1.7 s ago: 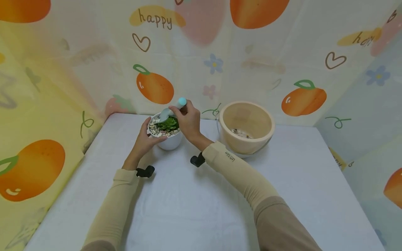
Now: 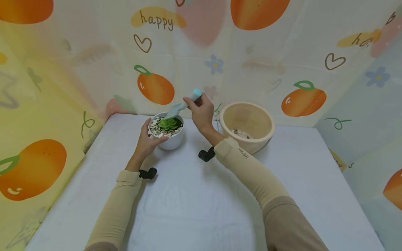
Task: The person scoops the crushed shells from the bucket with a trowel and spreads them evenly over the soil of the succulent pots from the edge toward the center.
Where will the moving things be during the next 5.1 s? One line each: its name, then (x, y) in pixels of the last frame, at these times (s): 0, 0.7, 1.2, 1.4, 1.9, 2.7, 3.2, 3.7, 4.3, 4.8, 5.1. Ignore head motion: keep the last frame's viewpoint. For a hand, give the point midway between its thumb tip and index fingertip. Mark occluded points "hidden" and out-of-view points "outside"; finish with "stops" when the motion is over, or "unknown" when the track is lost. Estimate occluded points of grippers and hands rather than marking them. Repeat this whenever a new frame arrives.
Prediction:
light blue trowel: (182, 106) (191, 105) (197, 107) (199, 106) (203, 107) (212, 108) (226, 106) (239, 106) (253, 103) (258, 108) (257, 111)
left hand: (156, 127) (156, 127) (156, 127) (156, 127) (155, 127) (154, 125) (164, 120) (179, 120) (193, 119) (203, 122) (208, 123)
right hand: (183, 98) (194, 97) (199, 98) (202, 98) (206, 99) (217, 100) (232, 97) (247, 97) (262, 95) (265, 98) (261, 101)

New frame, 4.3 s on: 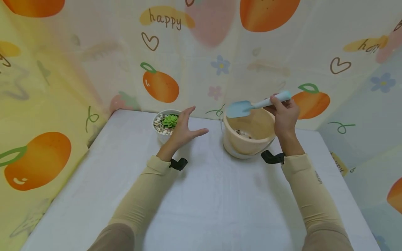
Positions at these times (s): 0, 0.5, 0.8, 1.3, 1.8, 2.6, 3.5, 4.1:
light blue trowel: (258, 105) (263, 109) (261, 113) (260, 116) (256, 120) (250, 122) (247, 124) (245, 123)
left hand: (198, 118) (207, 121) (212, 123) (218, 125) (226, 124) stops
right hand: (267, 97) (270, 99) (266, 103) (260, 108) (254, 113) (246, 114) (241, 117) (238, 116)

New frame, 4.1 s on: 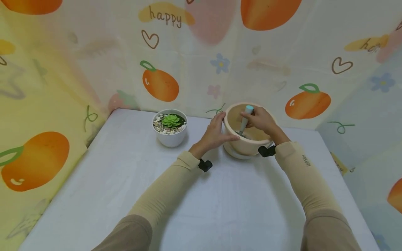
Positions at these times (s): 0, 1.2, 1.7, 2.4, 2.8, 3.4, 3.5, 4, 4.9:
light blue trowel: (244, 122) (245, 123) (249, 123) (251, 120) (254, 117) (261, 114) (263, 114) stops
right hand: (238, 115) (239, 116) (247, 113) (257, 106) (264, 104) (274, 103) (276, 103) (280, 104) (280, 105)

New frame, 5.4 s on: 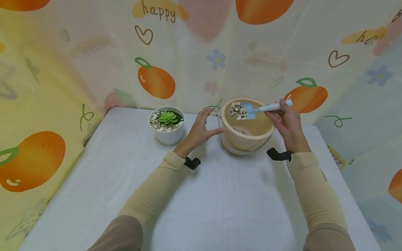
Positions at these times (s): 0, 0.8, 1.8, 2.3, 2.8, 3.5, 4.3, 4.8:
light blue trowel: (260, 109) (252, 106) (234, 103) (225, 99) (216, 98) (201, 102) (193, 105) (188, 107)
left hand: (214, 119) (202, 116) (182, 113) (171, 109) (162, 109) (156, 112) (157, 118) (157, 119)
right hand: (276, 99) (267, 96) (248, 94) (241, 90) (230, 90) (215, 92) (205, 96) (201, 98)

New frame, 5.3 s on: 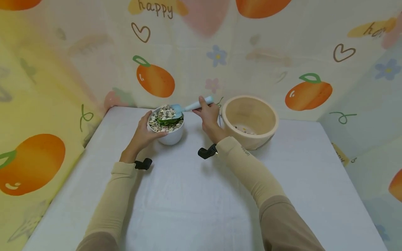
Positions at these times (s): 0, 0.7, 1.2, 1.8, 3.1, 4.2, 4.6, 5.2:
light blue trowel: (185, 109) (184, 109) (183, 109) (184, 110) (181, 110) (179, 109) stops
right hand: (196, 98) (193, 99) (193, 100) (194, 100) (190, 100) (186, 100) stops

